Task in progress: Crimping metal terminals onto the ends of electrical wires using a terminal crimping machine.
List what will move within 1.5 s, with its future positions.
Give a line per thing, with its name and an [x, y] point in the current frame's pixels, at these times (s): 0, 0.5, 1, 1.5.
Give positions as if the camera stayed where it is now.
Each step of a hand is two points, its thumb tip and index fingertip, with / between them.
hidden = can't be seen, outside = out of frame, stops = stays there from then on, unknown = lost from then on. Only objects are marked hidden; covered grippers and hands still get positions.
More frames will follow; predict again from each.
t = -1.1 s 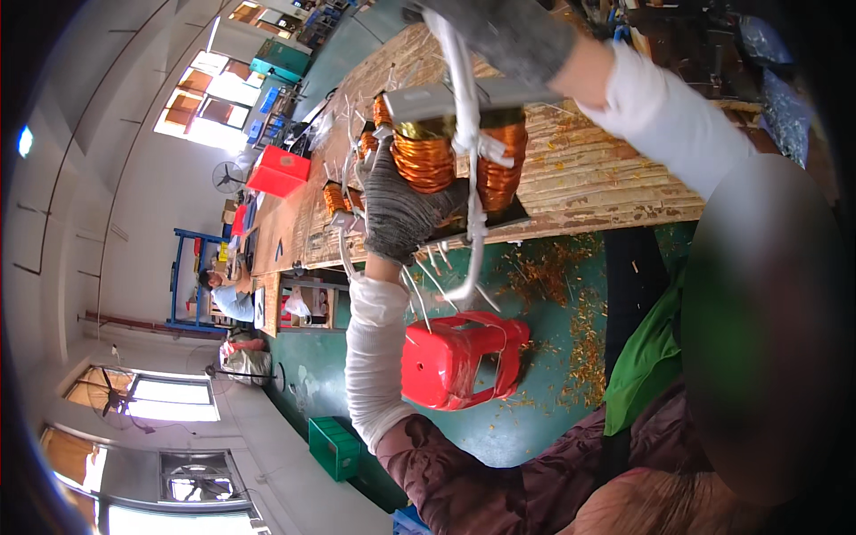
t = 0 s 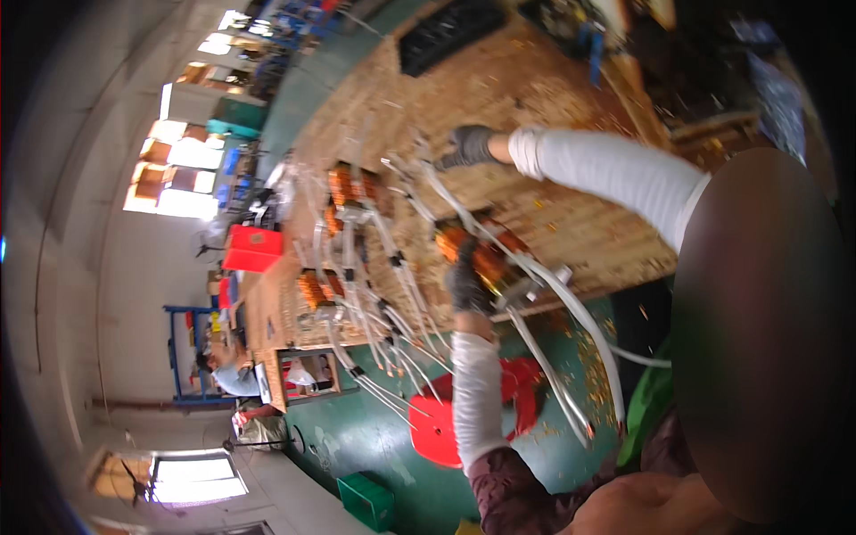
copper coil transformer with white leads: [490, 261] [491, 234] [494, 192] [487, 181]
left hand: [474, 238]/[478, 235] [475, 183]/[468, 193] [446, 162]/[446, 173] [438, 158]/[443, 169]
right hand: [446, 168]/[459, 149] [601, 315]/[601, 316] [587, 179]/[588, 189] [637, 227]/[628, 227]

